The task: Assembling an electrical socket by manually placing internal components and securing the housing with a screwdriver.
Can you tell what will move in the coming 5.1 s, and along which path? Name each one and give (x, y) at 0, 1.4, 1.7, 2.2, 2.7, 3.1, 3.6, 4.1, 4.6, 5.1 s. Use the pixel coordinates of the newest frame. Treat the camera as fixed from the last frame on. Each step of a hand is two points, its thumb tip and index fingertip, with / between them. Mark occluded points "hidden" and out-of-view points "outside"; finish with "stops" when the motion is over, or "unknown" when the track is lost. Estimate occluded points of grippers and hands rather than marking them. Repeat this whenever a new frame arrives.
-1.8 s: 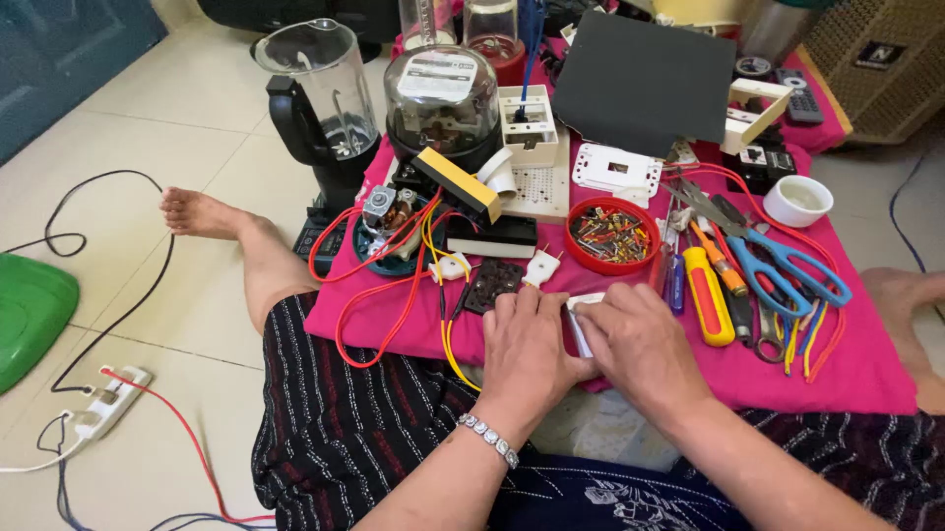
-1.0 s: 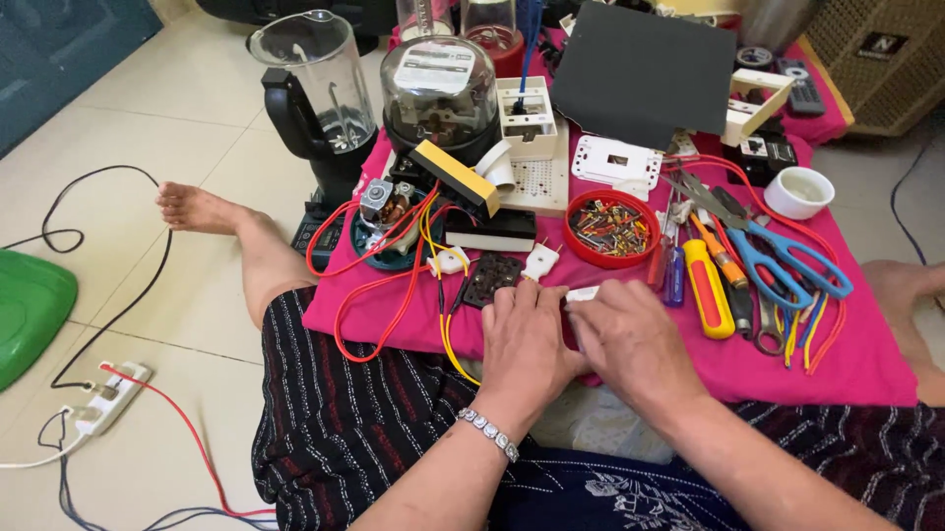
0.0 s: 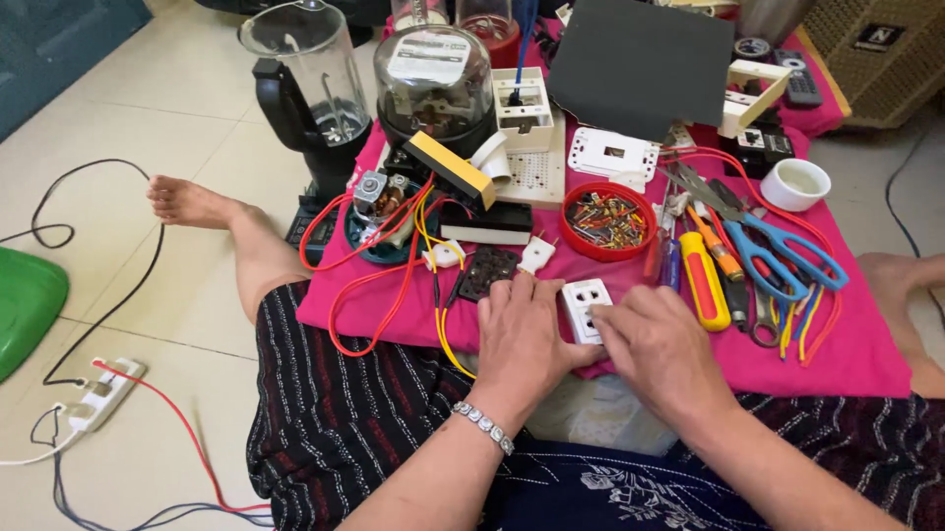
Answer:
small folded gray sandpaper piece: (592, 316) (589, 299) (590, 300) (598, 311) (618, 286) (614, 294) (606, 296) (623, 295) (612, 299) (601, 288)
right hand: (604, 328)/(598, 325) (597, 313)/(594, 315) (598, 314)/(595, 314) (606, 331)/(601, 320) (631, 290)/(626, 280) (622, 300)/(630, 285) (617, 303)/(625, 292) (619, 290)/(623, 281) (609, 298)/(622, 292) (590, 295)/(608, 284)

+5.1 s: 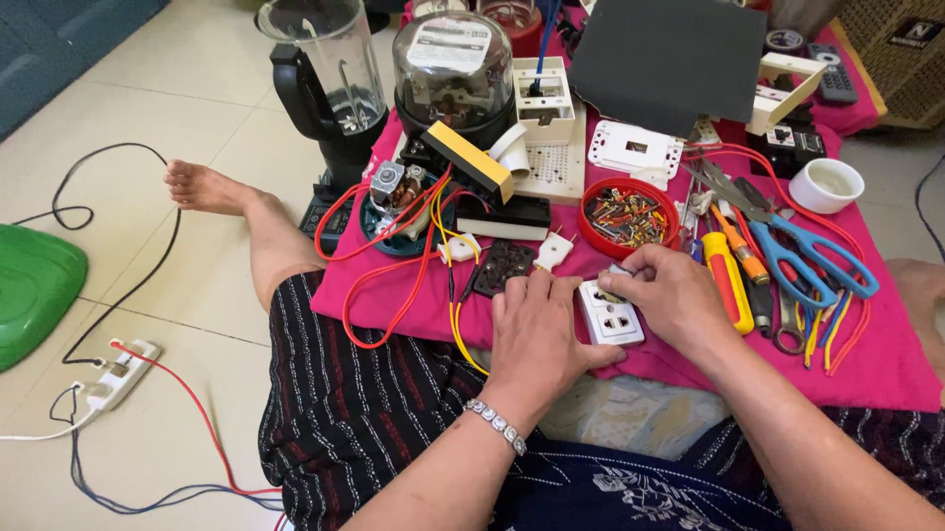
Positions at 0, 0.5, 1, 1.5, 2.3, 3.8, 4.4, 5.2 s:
small folded gray sandpaper piece: (614, 283) (623, 299) (617, 298) (620, 300) (616, 306) (620, 312) (615, 313) (612, 312)
right hand: (603, 290)/(622, 279) (612, 301)/(625, 296) (614, 302)/(620, 296) (608, 296)/(625, 288) (607, 292)/(623, 297) (614, 305)/(627, 301) (602, 307)/(617, 303) (598, 308)/(614, 300)

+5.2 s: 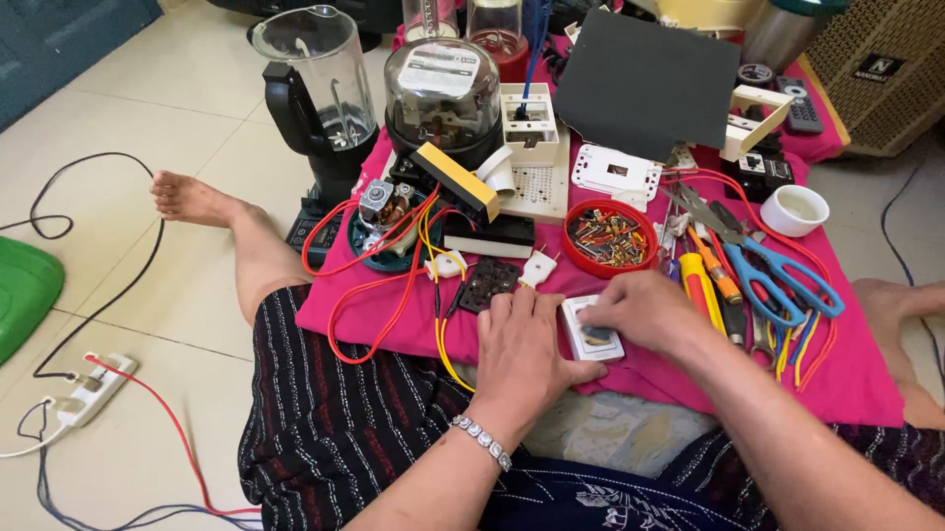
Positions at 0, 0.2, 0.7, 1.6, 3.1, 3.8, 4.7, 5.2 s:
small folded gray sandpaper piece: (595, 329) (604, 327) (595, 326) (590, 331) (611, 286) (587, 318) (595, 323) (590, 307)
right hand: (581, 325)/(597, 317) (592, 324)/(609, 316) (583, 323)/(596, 316) (580, 328)/(590, 321) (625, 289)/(623, 274) (589, 312)/(598, 302) (600, 319)/(608, 314) (591, 304)/(601, 297)

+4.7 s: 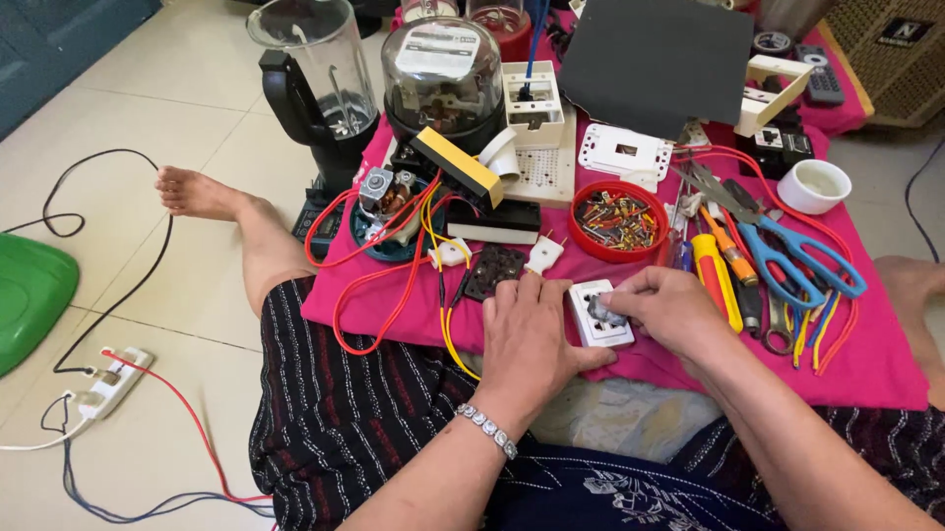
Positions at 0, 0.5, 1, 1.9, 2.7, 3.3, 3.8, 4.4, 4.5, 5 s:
small folded gray sandpaper piece: (604, 308) (600, 293) (594, 309) (579, 304) hidden hidden hidden (613, 324) (597, 319) (616, 311)
right hand: (609, 303)/(617, 298) (599, 288)/(610, 282) (596, 311)/(602, 304) (589, 301)/(590, 297) (578, 296)/(596, 295) (579, 304)/(599, 303) (577, 296)/(593, 294) (618, 315)/(625, 303) (601, 314)/(610, 303) (611, 308)/(621, 294)

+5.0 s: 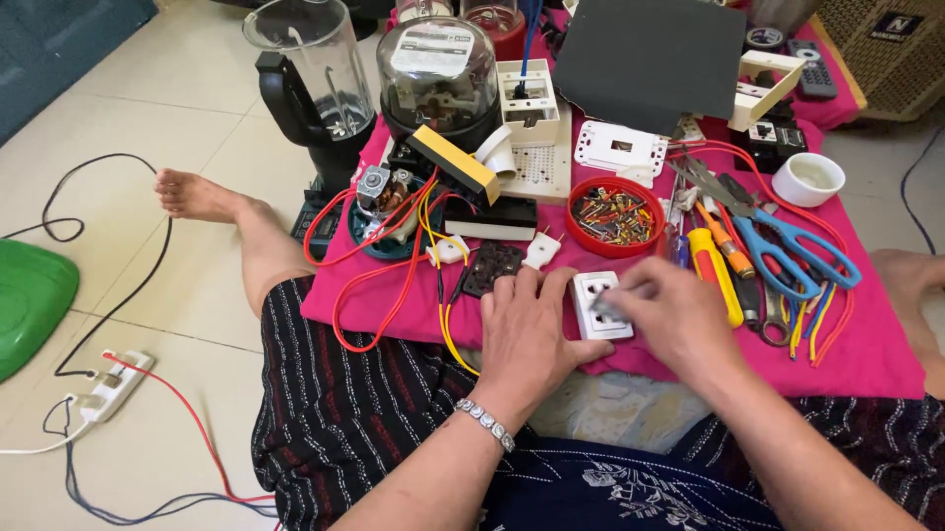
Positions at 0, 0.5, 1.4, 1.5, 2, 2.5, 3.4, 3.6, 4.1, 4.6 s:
white double electrical socket: (601, 305) (586, 238) (604, 255) (614, 262) (593, 279) (590, 283) (601, 281) stops
small folded gray sandpaper piece: (608, 307) (679, 293) (679, 293) (679, 293) (679, 293) (685, 294) (628, 262) (632, 262) (615, 265) (625, 264)
left hand: (609, 351)/(569, 274) (615, 271)/(554, 226) (544, 235)/(635, 293) (566, 237)/(638, 301) (559, 269)/(558, 255) (573, 292)/(578, 254) (601, 305)/(598, 269) (595, 307)/(597, 272) stops
right hand: (606, 305)/(616, 291) (647, 271)/(655, 249) (637, 244)/(631, 227) (635, 257)/(626, 238) (730, 244)/(721, 246) (673, 295)/(693, 299) (624, 270)/(618, 274) (629, 272)/(621, 277) (615, 279)/(606, 289) (616, 273)/(613, 283)

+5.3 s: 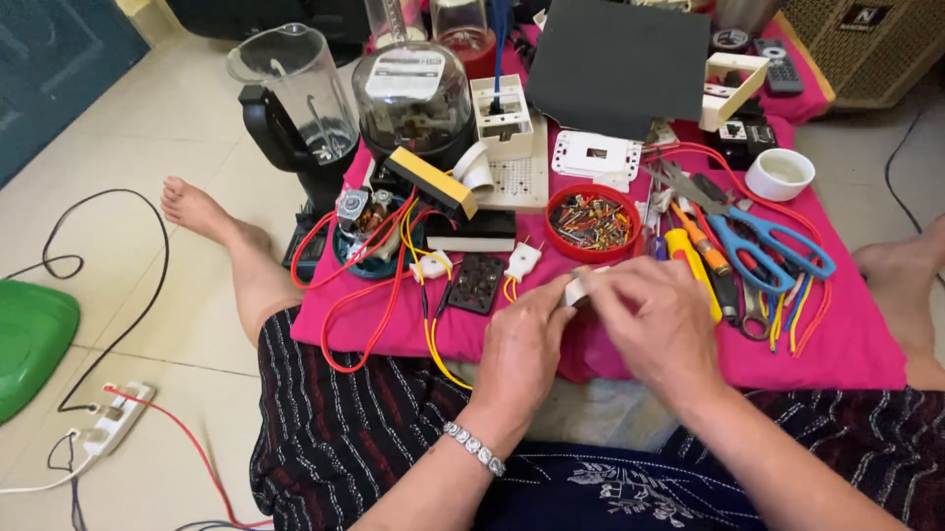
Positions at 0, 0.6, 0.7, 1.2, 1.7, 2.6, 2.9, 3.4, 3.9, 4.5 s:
white double electrical socket: (577, 292) (594, 290) (591, 290) (595, 303) (599, 293) (597, 296) (603, 299) (594, 296) (592, 288) (599, 298)
small folded gray sandpaper piece: (585, 274) (615, 285) (610, 280) (601, 274) (600, 287) (599, 312) (602, 290) (600, 296) (602, 301) (591, 268)
left hand: (575, 311)/(577, 278) (577, 315)/(582, 283) (582, 318)/(580, 284) (625, 342)/(587, 281) (643, 344)/(587, 265) (616, 326)/(585, 274) (633, 343)/(593, 275) (621, 336)/(583, 273) (611, 327)/(575, 264) (632, 345)/(591, 279)
right hand: (593, 282)/(588, 292) (619, 290)/(610, 296) (617, 291)/(607, 295) (625, 293)/(604, 285) (619, 281)/(611, 278) (612, 325)/(599, 321) (613, 285)/(612, 294) (608, 307)/(608, 307) (616, 320)/(610, 310) (598, 272)/(593, 273)

